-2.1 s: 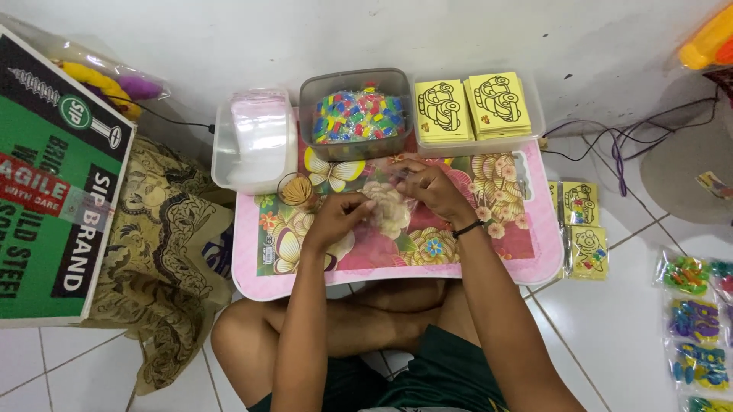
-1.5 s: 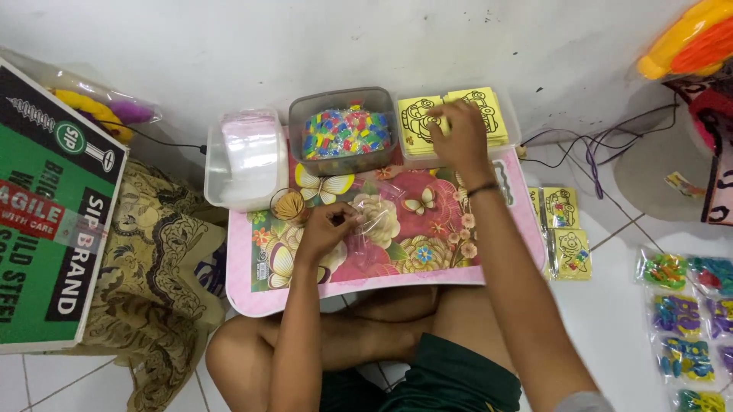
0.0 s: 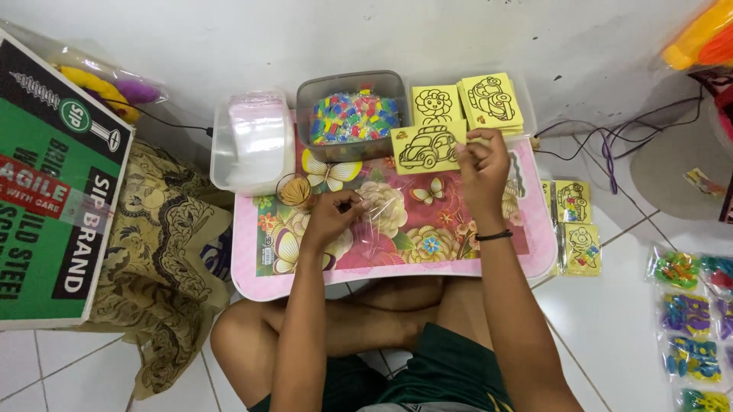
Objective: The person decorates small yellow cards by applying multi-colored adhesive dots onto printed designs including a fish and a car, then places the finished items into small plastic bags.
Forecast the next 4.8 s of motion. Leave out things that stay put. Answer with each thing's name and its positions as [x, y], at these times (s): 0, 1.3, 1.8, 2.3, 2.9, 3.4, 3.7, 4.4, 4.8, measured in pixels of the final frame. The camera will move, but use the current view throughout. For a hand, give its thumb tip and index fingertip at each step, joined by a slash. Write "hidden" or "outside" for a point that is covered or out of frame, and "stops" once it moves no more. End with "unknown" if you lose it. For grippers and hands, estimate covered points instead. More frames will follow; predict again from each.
clear plastic bag: [376, 220] [392, 204] [388, 209] [386, 212] [378, 223] [391, 194] [396, 179] [395, 190] [390, 190]
yellow card with car drawing: [429, 148] [397, 198] [385, 213] [382, 216] [370, 230] [381, 198] [385, 180] [380, 193] [379, 192]
left hand: [369, 206]/[365, 212] [373, 212]/[360, 226] [373, 206]/[359, 224] [372, 207]/[362, 222] [369, 203]/[364, 219] [337, 191]/[352, 194] [356, 193]/[360, 215] [362, 197]/[361, 209] [362, 194]/[350, 213]
right hand: [460, 145]/[469, 135] [415, 181]/[415, 167] [413, 190]/[402, 184] [410, 199]/[403, 194] [395, 220]/[394, 209] [417, 189]/[414, 180] [425, 177]/[422, 169] [405, 192]/[411, 192] [410, 186]/[412, 181]

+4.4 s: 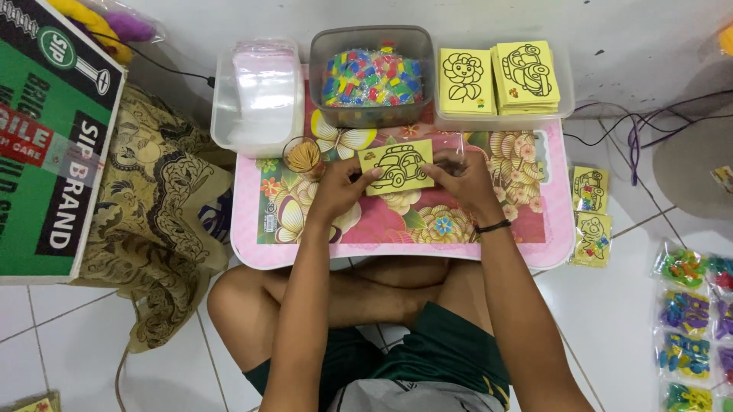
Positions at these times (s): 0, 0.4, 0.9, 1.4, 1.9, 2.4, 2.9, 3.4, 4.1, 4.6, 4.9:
clear plastic bag: [412, 165] [407, 164] [411, 163] [413, 160] [418, 155] [413, 159] [403, 157] [400, 156] [398, 159] [390, 160] [396, 158]
yellow card with car drawing: [396, 167] [395, 166] [397, 164] [401, 162] [407, 158] [399, 160] [387, 161] stops
left hand: [377, 170]/[374, 182] [377, 167]/[363, 186] [372, 167]/[368, 181] [378, 168]/[372, 180] [378, 169]/[376, 175] [375, 173]/[376, 181] [367, 163]/[366, 182] [359, 164]/[366, 172] [363, 164]/[362, 178] [363, 165]/[358, 183] [368, 165]/[354, 183]
right hand: [423, 167]/[429, 168] [428, 161]/[431, 156] [430, 161]/[433, 154] [431, 156]/[432, 155] [432, 157]/[437, 155] [431, 153]/[430, 156] [449, 147]/[449, 163] [472, 135]/[461, 146] [377, 90]/[371, 84] [352, 73]/[342, 70] [363, 66]/[357, 64]

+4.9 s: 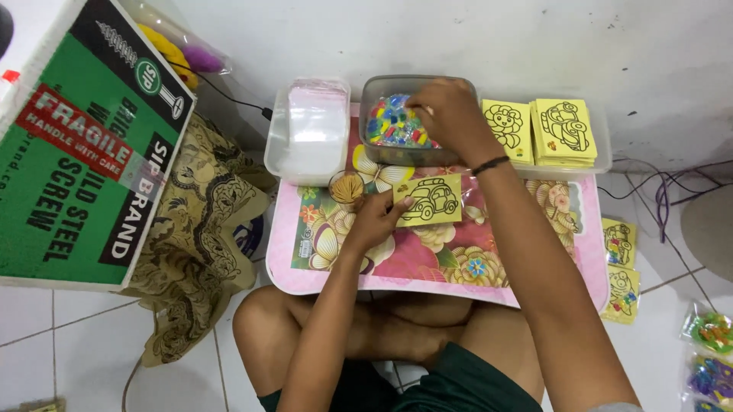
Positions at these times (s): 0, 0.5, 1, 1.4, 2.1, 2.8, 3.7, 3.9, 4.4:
clear plastic bag: [440, 199] [445, 200] [450, 208] [449, 208] [443, 217] stops
yellow card with car drawing: [428, 200] [429, 202] [431, 209] [432, 210] [432, 216] [434, 221] [432, 221] stops
small packet of multicolored pieces: [419, 112] [527, 180] [478, 207] [458, 199] [447, 211] [435, 214] [421, 211] [419, 212] [413, 207]
left hand: [412, 203]/[396, 219] [411, 202]/[403, 216] [412, 206]/[406, 222] [415, 208]/[400, 226] [406, 210]/[405, 222] [415, 219]/[404, 233] [413, 218]/[406, 231] [414, 218]/[408, 230] [406, 213]/[406, 223]
right hand: [415, 111]/[410, 110] [550, 180]/[541, 170] [495, 203]/[494, 189] [475, 202]/[485, 186] [452, 216]/[453, 192] [445, 213]/[455, 207] [440, 206]/[450, 203] [438, 208]/[453, 211] [442, 213]/[449, 209]

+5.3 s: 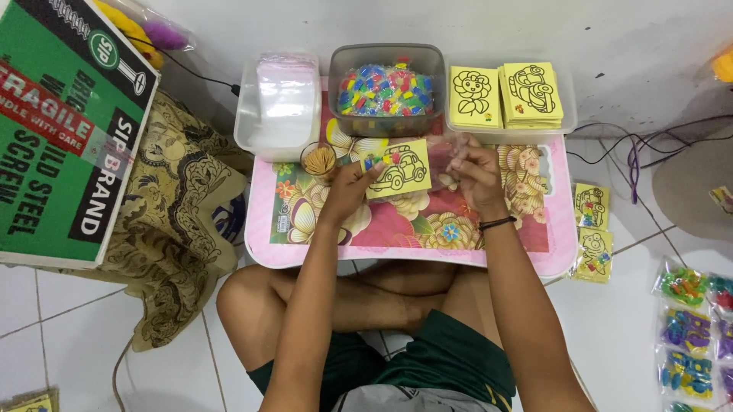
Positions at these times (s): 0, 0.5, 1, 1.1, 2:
clear plastic bag: [412, 166] [411, 163] [429, 159] [431, 159] [445, 165]
yellow card with car drawing: [397, 169] [395, 167] [413, 158] [415, 159] [392, 190]
left hand: [379, 165]/[377, 184] [376, 166]/[378, 181] [374, 174]/[370, 186] [372, 174]/[370, 183] [378, 177]/[385, 170]
right hand: [456, 161]/[453, 169] [468, 145]/[468, 160] [343, 174]/[327, 163] [343, 176]/[328, 172] [333, 159]/[334, 156]

